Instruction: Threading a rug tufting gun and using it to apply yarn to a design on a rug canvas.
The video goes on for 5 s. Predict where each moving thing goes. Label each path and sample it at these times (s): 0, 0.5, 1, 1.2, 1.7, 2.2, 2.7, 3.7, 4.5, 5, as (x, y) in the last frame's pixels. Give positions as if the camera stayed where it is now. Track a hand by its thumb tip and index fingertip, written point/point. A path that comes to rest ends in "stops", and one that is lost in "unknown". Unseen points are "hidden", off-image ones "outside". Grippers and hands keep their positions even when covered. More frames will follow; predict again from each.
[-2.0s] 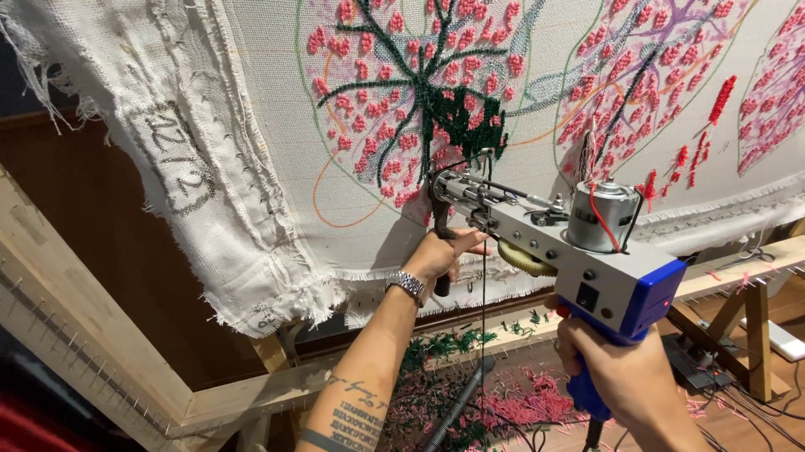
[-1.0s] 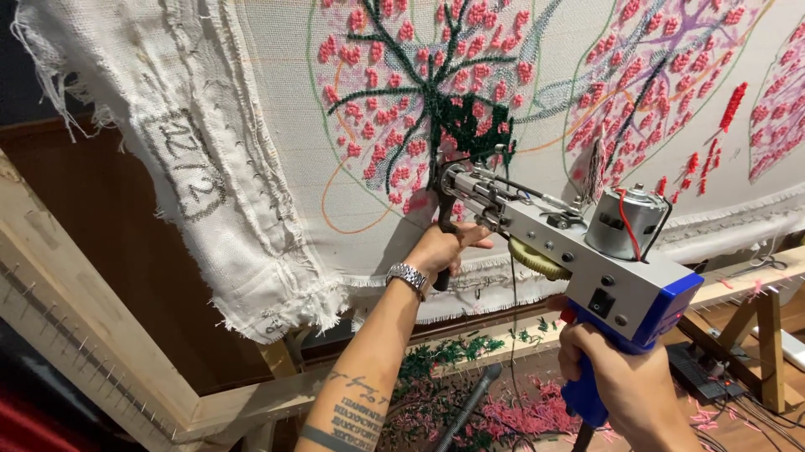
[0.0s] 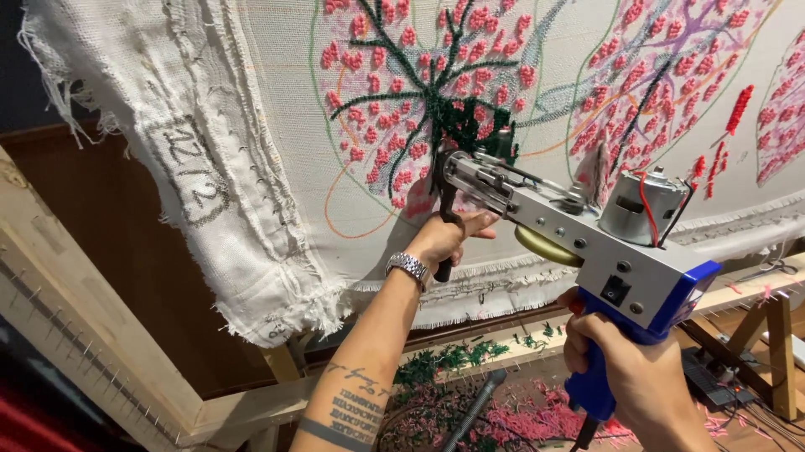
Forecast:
silver and blue tufting gun: (600, 254) (602, 246) (662, 257) (674, 254) (669, 257) (672, 259) (731, 250) (650, 266) (574, 271) (562, 280)
dark green yarn strand: (514, 289) (511, 288) (542, 294) (559, 293) (552, 298) (558, 304) (565, 298) (527, 330) (519, 318) (524, 313)
left hand: (489, 210)/(488, 214) (491, 209)/(485, 211) (512, 243)/(527, 236) (520, 244)/(537, 241) (521, 250)/(537, 242) (531, 266)/(547, 245) (559, 251)/(565, 255) (530, 292)/(532, 294) (486, 250)/(489, 256) (470, 247)/(472, 252)
right hand: (585, 316)/(578, 311) (587, 313)/(570, 301) (662, 342)/(654, 323) (669, 339)/(642, 308) (665, 343)/(654, 323) (673, 344)/(648, 312) (717, 343)/(682, 306) (660, 344)/(643, 320) (580, 345)/(579, 341) (557, 351)/(553, 343)

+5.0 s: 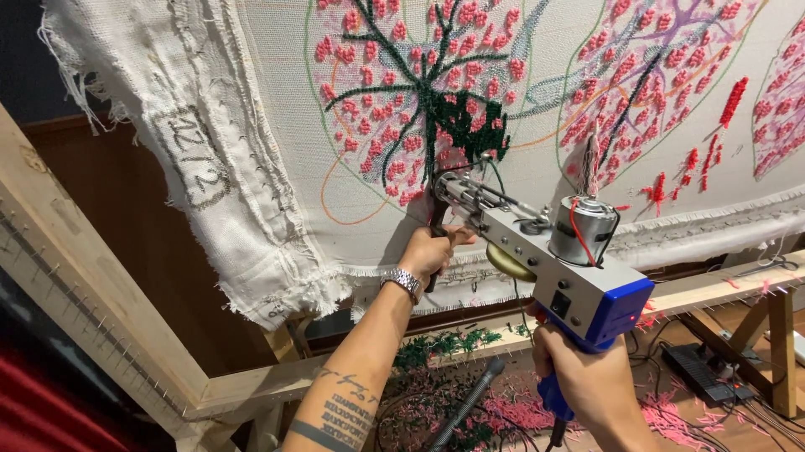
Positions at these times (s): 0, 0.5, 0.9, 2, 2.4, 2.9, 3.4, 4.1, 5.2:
silver and blue tufting gun: (553, 266) (562, 260) (568, 266) (572, 253) (576, 244) (650, 251) (724, 265) (708, 273) (725, 282)
dark green yarn strand: (518, 299) (501, 166) (513, 175) (539, 161) (542, 149) (544, 146) (578, 302) (542, 328) (577, 332)
left hand: (468, 234)/(471, 239) (480, 224)/(478, 232) (481, 219)/(476, 224) (475, 205)/(484, 208) (484, 198)/(484, 203) (498, 219)/(513, 208) (549, 259)/(562, 245) (535, 281)/(520, 279) (565, 289)/(565, 282)
right hand: (542, 332)/(540, 324) (553, 327)/(554, 331) (556, 334)/(553, 325) (555, 313)/(549, 314) (561, 308)/(556, 308) (670, 334)/(657, 316) (710, 351)/(701, 320) (747, 326)/(682, 320) outside/(716, 336)

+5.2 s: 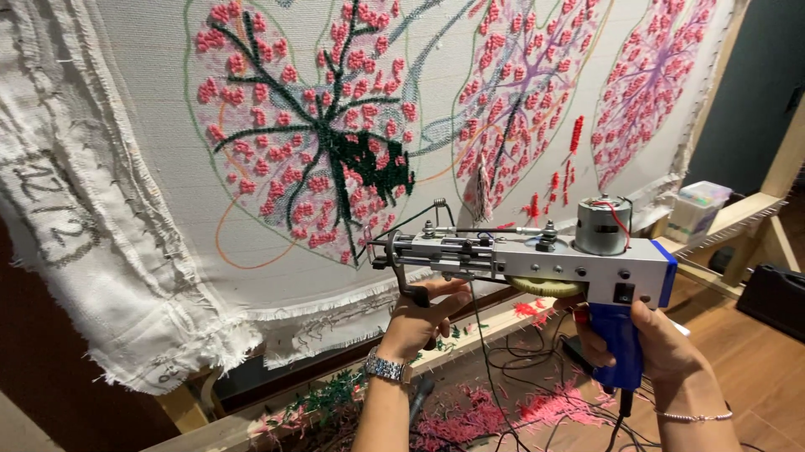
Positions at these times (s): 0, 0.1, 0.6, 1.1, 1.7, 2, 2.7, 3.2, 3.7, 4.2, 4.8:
silver and blue tufting gun: (579, 269) (580, 267) (586, 258) (512, 214) (443, 210) (470, 227) (499, 219) (544, 208) (572, 217) (596, 242) (580, 268)
dark green yarn strand: (481, 333) (476, 340) (471, 333) (478, 306) (394, 291) (619, 122) (393, 316) (411, 312) (438, 325) (441, 338) (456, 322)
left hand: (464, 296)/(465, 289) (468, 297)/(465, 289) (445, 271)/(460, 276) (389, 259)/(405, 261) (342, 258)/(361, 259) (357, 259)/(370, 271) (368, 256)/(382, 267) (401, 255)/(414, 247) (439, 264)/(443, 264) (460, 276)/(461, 272) (442, 265)/(431, 302)
right hand: (645, 302)/(582, 314) (646, 302)/(584, 312) (631, 295)/(548, 278) (557, 364)/(580, 373) (678, 258)/(673, 259) outside/(599, 22) (538, 211)/(521, 193) (588, 269)/(549, 262) (575, 266)/(579, 282) (616, 304)/(593, 302) (581, 328)/(568, 320)

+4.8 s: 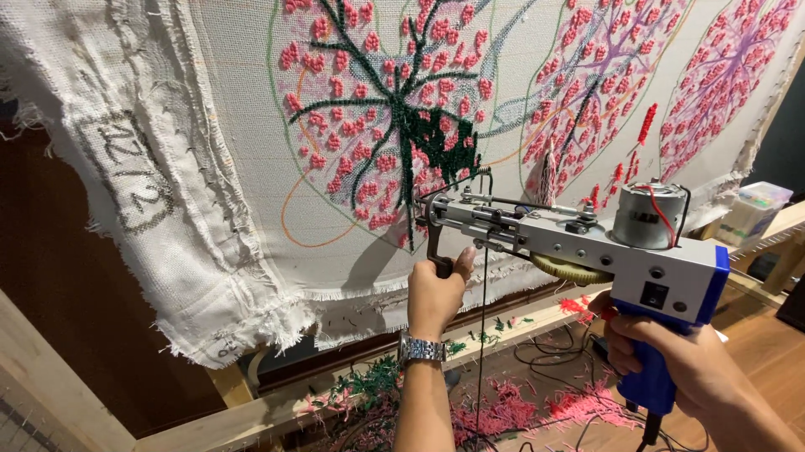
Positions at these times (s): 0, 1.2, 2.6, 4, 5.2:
silver and blue tufting gun: (621, 260) (529, 277) (517, 285) (523, 284) (525, 267)
dark green yarn strand: (484, 308) (457, 305) (464, 308) (459, 304) (447, 282)
left hand: (475, 249)/(459, 286) (409, 245)/(398, 259) (396, 234)/(377, 253) (399, 236)/(382, 254) (402, 229)/(385, 248)
right hand: (619, 321)/(602, 313) (523, 331)/(524, 320) (506, 338)/(503, 338) (515, 341)/(509, 333) (521, 327)/(519, 322)

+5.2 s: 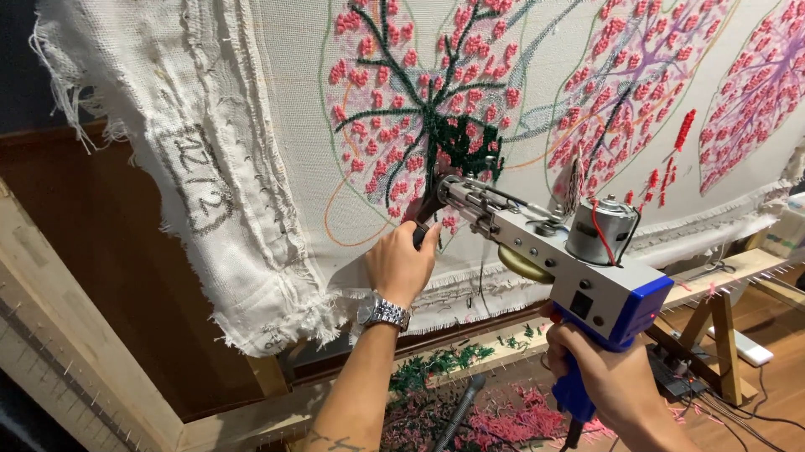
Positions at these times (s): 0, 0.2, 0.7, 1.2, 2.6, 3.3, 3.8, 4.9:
silver and blue tufting gun: (566, 270) (570, 269) (574, 258) (577, 254) (639, 276) (580, 258) (576, 256) (625, 251)
dark green yarn strand: (483, 282) (482, 282) (485, 273) (493, 281) (511, 324) (499, 299) (509, 294) (543, 291)
left hand: (439, 228)/(421, 247) (438, 224)/(421, 240) (438, 210)/(418, 232) (436, 202)/(417, 225) (522, 284)/(523, 291) (485, 238)/(485, 247) (486, 232)/(478, 239) (499, 229)/(495, 222)
right hand: (561, 330)/(558, 326) (563, 327)/(560, 326) (567, 320)/(557, 311) (565, 313)/(558, 304) (639, 354)/(626, 324) (579, 321)/(567, 310) (576, 316)/(568, 307) (626, 324)/(611, 306)

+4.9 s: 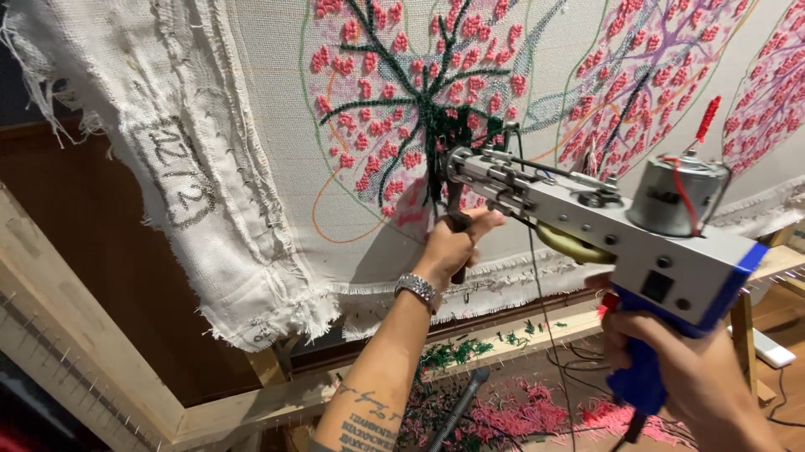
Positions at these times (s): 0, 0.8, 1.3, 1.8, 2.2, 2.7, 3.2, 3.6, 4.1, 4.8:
silver and blue tufting gun: (625, 244) (692, 257) (643, 252) (594, 248) (575, 257) (586, 248) (584, 246) (598, 243) (669, 273) (678, 298)
dark green yarn strand: (538, 282) (531, 307) (511, 311) (517, 299) (509, 294) (517, 281) (528, 277) (559, 284) (579, 312) (555, 344)
left hand: (495, 217)/(492, 210) (537, 263)/(530, 266) (517, 270)/(514, 273) (513, 239)/(510, 247) (493, 231)/(492, 232) (501, 219)/(495, 220) (497, 213)/(486, 213) (495, 213)/(494, 211) (538, 252)/(546, 250) (539, 302)/(551, 294)
right hand: (620, 320)/(606, 301) (685, 347)/(661, 311) (644, 331)/(639, 318) (587, 318)/(585, 300) (566, 323)/(565, 321) (576, 312)/(567, 302) (574, 308)/(563, 296) (593, 312)/(581, 298) (762, 327)/(733, 288) (690, 376)/(663, 338)

